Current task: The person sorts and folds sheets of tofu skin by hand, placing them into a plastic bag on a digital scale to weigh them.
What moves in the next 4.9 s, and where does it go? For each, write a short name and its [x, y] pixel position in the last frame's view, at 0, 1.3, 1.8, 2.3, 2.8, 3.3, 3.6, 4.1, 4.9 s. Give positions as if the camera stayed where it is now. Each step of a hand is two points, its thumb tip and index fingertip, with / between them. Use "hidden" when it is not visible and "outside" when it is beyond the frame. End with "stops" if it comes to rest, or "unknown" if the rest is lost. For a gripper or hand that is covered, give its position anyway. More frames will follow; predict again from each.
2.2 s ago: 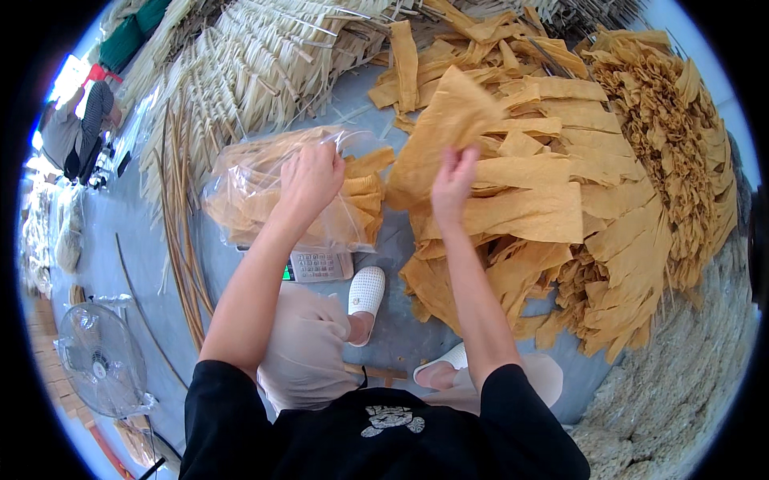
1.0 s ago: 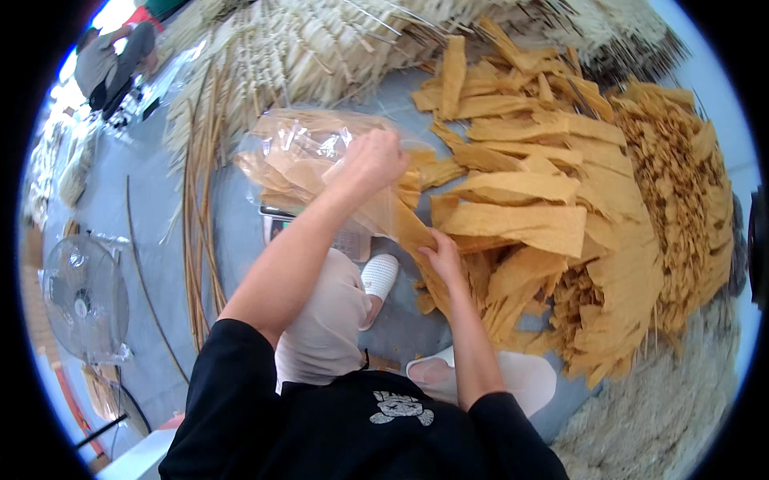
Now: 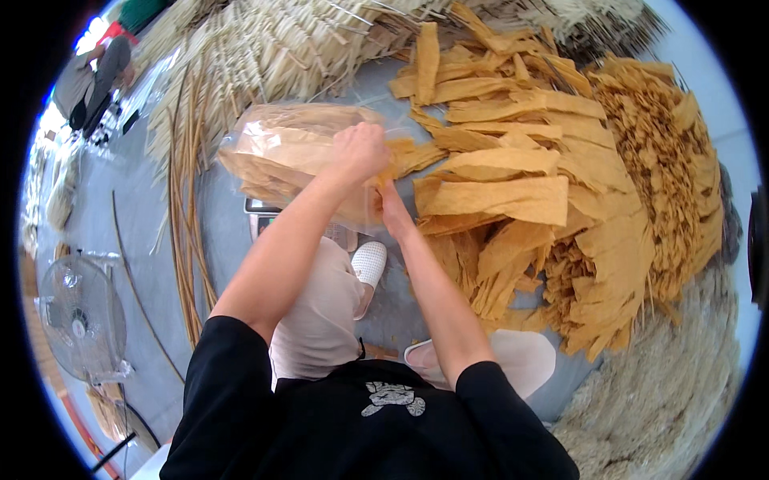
stack of yellow tofu skin sheets: [495, 198] [494, 188] [496, 170] [471, 181] [392, 139] [386, 123] [408, 135] [423, 155] [394, 164]
wide yellow tofu skin sheet: hidden hidden hidden hidden [423, 201] [481, 188] [477, 143] hidden hidden
left hand: [380, 144]/[369, 143] [449, 210]/[434, 208] [462, 200]/[459, 167] [493, 226]/[504, 181] [413, 128]/[410, 115] [411, 122]/[413, 116] [436, 129]/[443, 123] [456, 142]/[455, 132] [420, 114]/[411, 104]
right hand: [382, 180]/[383, 174] [509, 218]/[563, 210] [531, 187]/[547, 158] [523, 195]/[543, 148] [442, 218]/[453, 185] [475, 216]/[485, 208] [494, 214]/[511, 198] [473, 180]/[487, 173] [500, 252]/[499, 232]

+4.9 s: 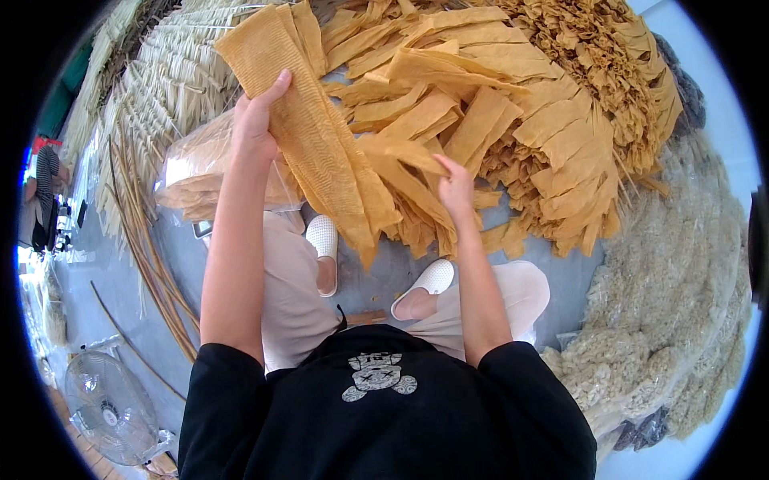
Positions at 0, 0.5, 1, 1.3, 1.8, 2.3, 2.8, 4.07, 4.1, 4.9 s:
clear plastic zip bag of tofu skin: [209, 170] [209, 170] [209, 170] [209, 170] [205, 174] [202, 174] [195, 176] [213, 158] [219, 149] [223, 162]
stack of yellow tofu skin sheets: [306, 130] [335, 122] [347, 144] [374, 176] [348, 182] [330, 181] [311, 166] [314, 157] [319, 158] hidden
long yellow tofu skin sheet: [402, 151] [431, 107] hidden hidden hidden hidden hidden hidden hidden hidden
left hand: [293, 72]/[290, 69] [317, 90]/[338, 81] [318, 83]/[321, 86] [321, 114]/[282, 92] [269, 123]/[269, 125] [254, 117]/[258, 123] [276, 121]/[273, 126] [272, 117]/[271, 119] [275, 117]/[274, 119] [368, 119]/[367, 117]
right hand: [446, 176]/[439, 157] [439, 127]/[432, 112] [371, 183]/[376, 137] [389, 219]/[393, 179] [368, 211]/[364, 181] [356, 210]/[350, 182] [300, 155]/[282, 133] [322, 143]/[324, 143] [316, 145]/[320, 145] [430, 206]/[434, 185]

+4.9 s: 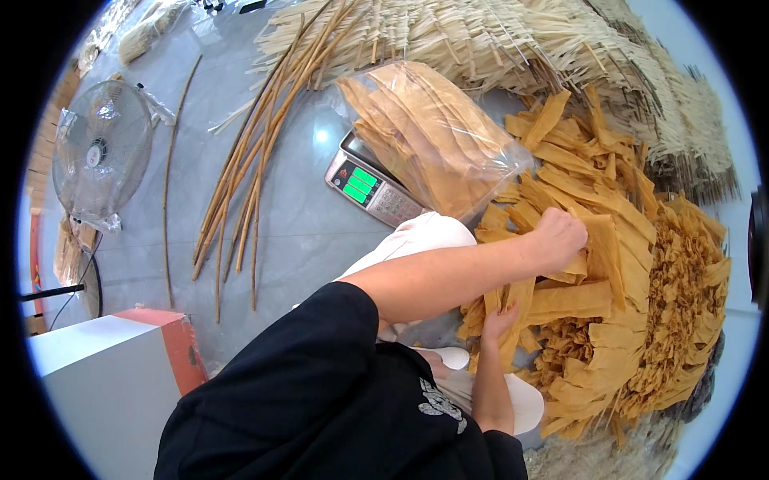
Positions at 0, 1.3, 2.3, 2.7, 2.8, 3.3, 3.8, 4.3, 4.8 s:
long yellow tofu skin sheet: hidden [559, 229] [552, 215] [532, 264] [520, 264] [498, 241] [487, 212] hidden hidden
left hand: [564, 245]/[565, 243] [540, 202]/[536, 190] [569, 177]/[561, 178] [487, 174]/[488, 150] [477, 164]/[478, 148] [493, 162]/[494, 155] [499, 174]/[499, 163] [510, 175]/[508, 169] [559, 214]/[559, 212]
right hand: [498, 310]/[513, 300] [562, 261]/[570, 248] [532, 253]/[545, 229] [515, 300]/[530, 278] [505, 307]/[523, 283] [499, 267]/[511, 233] [493, 210]/[498, 185] [507, 168]/[501, 162] [485, 306]/[484, 302]

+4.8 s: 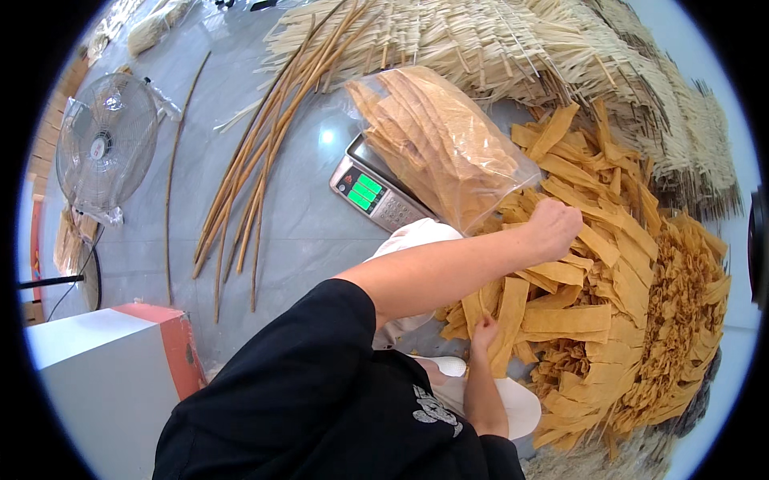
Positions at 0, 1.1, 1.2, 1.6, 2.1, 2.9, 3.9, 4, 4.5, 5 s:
clear plastic zip bag of tofu skin: [441, 144] [441, 144] [438, 142] [469, 164] [555, 309] [499, 342] [464, 327] [463, 323] [461, 316] [474, 320]
left hand: [562, 230]/[562, 227] [520, 188]/[516, 157] [510, 181]/[508, 153] [524, 134]/[521, 133] [579, 147]/[585, 159] [491, 279]/[486, 285] [446, 276]/[440, 270] [433, 312]/[432, 295] [400, 368]/[410, 372] [423, 369]/[429, 362]
right hand: [484, 316]/[484, 312] [441, 318]/[440, 313] [439, 317]/[438, 311] [481, 286]/[487, 282] [612, 429]/[604, 418] [569, 417]/[561, 411] [433, 430]/[446, 408] [422, 425]/[425, 408] [479, 346]/[491, 325] [445, 414]/[454, 393]

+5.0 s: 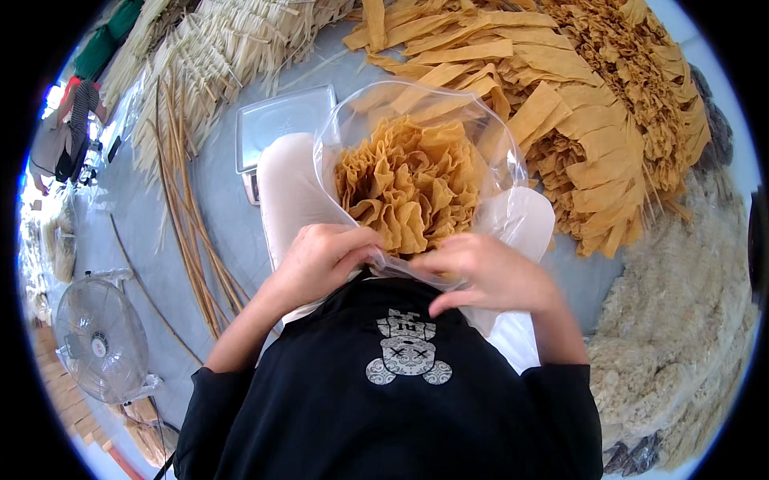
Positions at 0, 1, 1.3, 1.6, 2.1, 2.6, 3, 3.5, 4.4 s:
clear plastic zip bag of tofu skin: [415, 186] [431, 180] [430, 178] [438, 153] [433, 176] [424, 176] [430, 176] [433, 196] [426, 199]
left hand: [376, 251]/[376, 242] [367, 288]/[356, 288] [367, 277]/[353, 283] [389, 270]/[376, 279] [354, 283]/[339, 291] [345, 296]/[332, 292] [412, 230]/[396, 239] [408, 276]/[386, 290] [396, 279]/[380, 287]
right hand: [438, 277]/[429, 251] [398, 283]/[379, 254] [389, 268]/[383, 257] [402, 252]/[403, 247] [396, 241]/[394, 233] [406, 208]/[402, 200] [421, 221]/[418, 209] [430, 214]/[426, 205] [479, 82]/[477, 77]

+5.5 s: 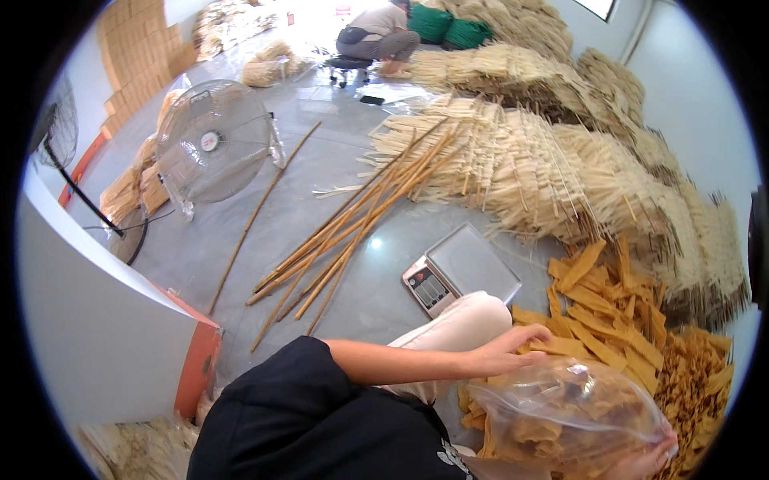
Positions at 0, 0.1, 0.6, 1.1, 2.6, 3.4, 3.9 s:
clear plastic zip bag of tofu skin: [571, 420] [583, 417] [579, 421] [558, 258] hidden hidden hidden
left hand: [540, 361]/[540, 351] [528, 366]/[518, 362] [526, 411]/[530, 433] [552, 298]/[551, 268] [562, 338]/[592, 330] [549, 329]/[573, 324] [544, 325]/[558, 323]
right hand: [674, 434]/[670, 429] [677, 445]/[673, 434] [668, 419]/[663, 413] [552, 198]/[552, 187] [498, 446]/[506, 439] [368, 478]/outside outside

